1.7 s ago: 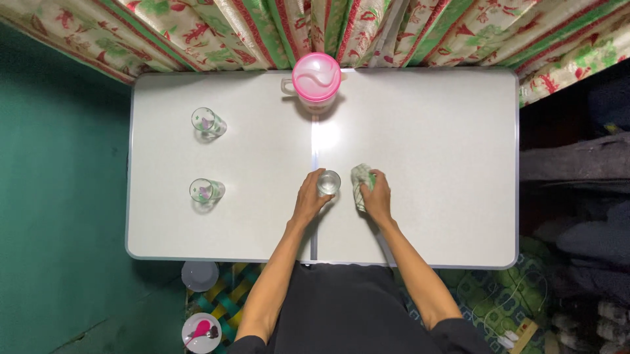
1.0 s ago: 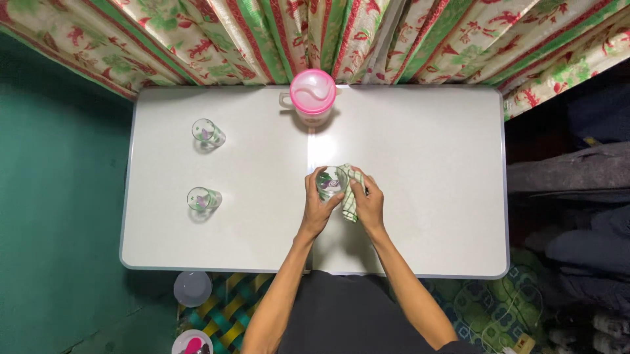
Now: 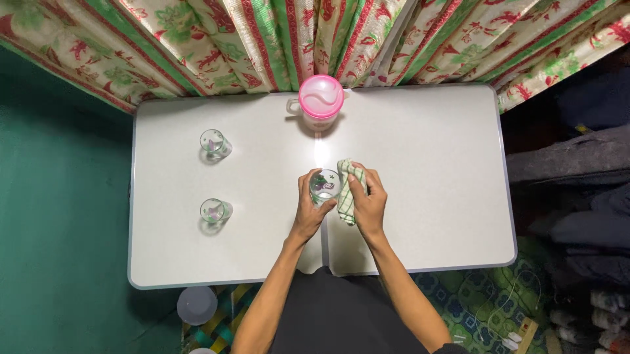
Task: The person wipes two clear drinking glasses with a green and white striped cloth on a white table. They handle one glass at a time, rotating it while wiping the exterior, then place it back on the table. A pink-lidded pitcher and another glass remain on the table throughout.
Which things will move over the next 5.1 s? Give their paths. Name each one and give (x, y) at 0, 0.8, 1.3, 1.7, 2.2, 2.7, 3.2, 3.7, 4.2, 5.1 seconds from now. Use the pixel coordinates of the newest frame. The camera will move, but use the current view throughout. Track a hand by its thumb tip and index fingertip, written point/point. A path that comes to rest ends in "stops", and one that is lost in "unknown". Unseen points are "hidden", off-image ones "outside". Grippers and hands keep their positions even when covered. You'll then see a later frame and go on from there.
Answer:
clear drinking glass with green print: (325, 186) (315, 185) (311, 189) (312, 189) (320, 190) (317, 188) (316, 188) (311, 189) (313, 189) (307, 188)
green and white striped cloth: (348, 191) (337, 209) (335, 213) (331, 213) (332, 213) (333, 211) (334, 212) (329, 216) stops
left hand: (339, 201)/(320, 169) (318, 197)/(306, 166) (330, 201)/(302, 173) (330, 204)/(306, 169) (338, 208)/(316, 170) (326, 206)/(311, 170) (322, 201)/(310, 170) (330, 202)/(306, 172) stops
right hand: (349, 176)/(350, 163) (335, 193)/(335, 185) (332, 198)/(332, 188) (328, 198)/(329, 188) (332, 198)/(329, 191) (334, 195)/(333, 186) (335, 196)/(336, 186) (329, 199)/(331, 190) (332, 199)/(332, 190) (328, 197)/(326, 188)

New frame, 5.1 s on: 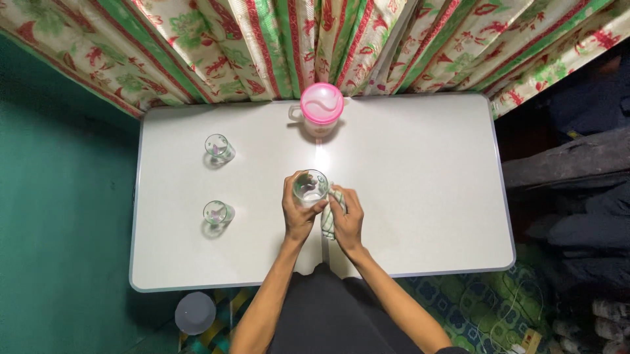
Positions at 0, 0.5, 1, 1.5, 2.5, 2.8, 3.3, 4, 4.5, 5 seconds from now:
green and white striped cloth: (331, 212) (334, 206) (329, 215) (339, 202) (335, 194) (335, 196) (334, 203) (339, 194) stops
right hand: (331, 197)/(330, 189) (336, 191)/(333, 183) (331, 198)/(329, 191) (343, 191)/(342, 183) (341, 183)/(336, 176) (342, 182)/(337, 176) (337, 188)/(335, 183) (345, 182)/(343, 178) stops

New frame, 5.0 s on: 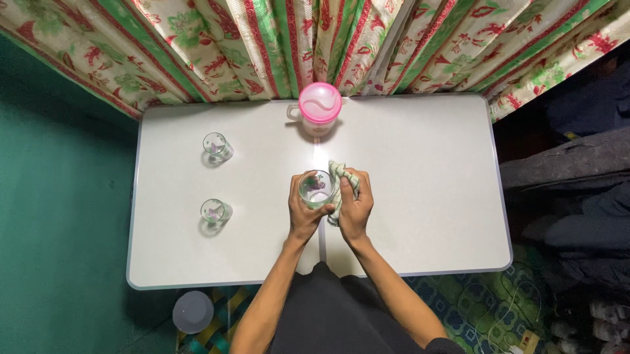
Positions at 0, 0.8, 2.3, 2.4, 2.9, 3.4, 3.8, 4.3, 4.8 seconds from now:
green and white striped cloth: (338, 191) (334, 206) (331, 209) (335, 198) (336, 200) (332, 200) (329, 211) (332, 205) (332, 211)
left hand: (339, 205)/(316, 173) (331, 202)/(311, 171) (336, 196)/(305, 168) (337, 200)/(303, 169) (331, 200)/(310, 171) (317, 201)/(302, 172) (334, 197)/(299, 171) (319, 196)/(299, 168) (332, 197)/(308, 171)
right hand: (345, 177)/(342, 174) (338, 190)/(335, 186) (334, 192)/(330, 188) (339, 183)/(336, 180) (342, 184)/(338, 179) (339, 185)/(335, 181) (332, 194)/(329, 190) (335, 189)/(331, 185) (334, 195)/(331, 191)

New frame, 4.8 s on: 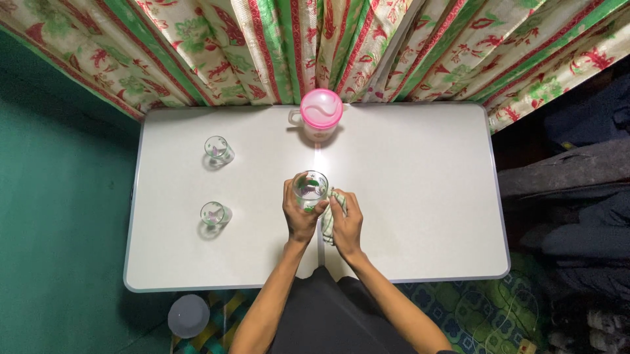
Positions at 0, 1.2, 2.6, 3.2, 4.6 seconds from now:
green and white striped cloth: (331, 214) (342, 196) (338, 215) (338, 202) (338, 213)
left hand: (330, 201)/(306, 174) (341, 208)/(317, 173) (342, 204)/(312, 177) (319, 196)/(312, 174) (338, 205)/(312, 175)
right hand: (333, 198)/(330, 194) (346, 179)/(342, 174) (340, 197)/(337, 193) (343, 186)/(340, 184) (341, 194)/(337, 191)

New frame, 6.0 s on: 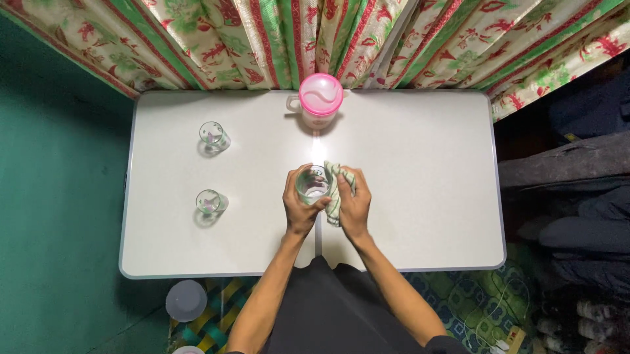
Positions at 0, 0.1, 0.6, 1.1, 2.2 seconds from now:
green and white striped cloth: (336, 192) (331, 205) (335, 197) (337, 191) (332, 195)

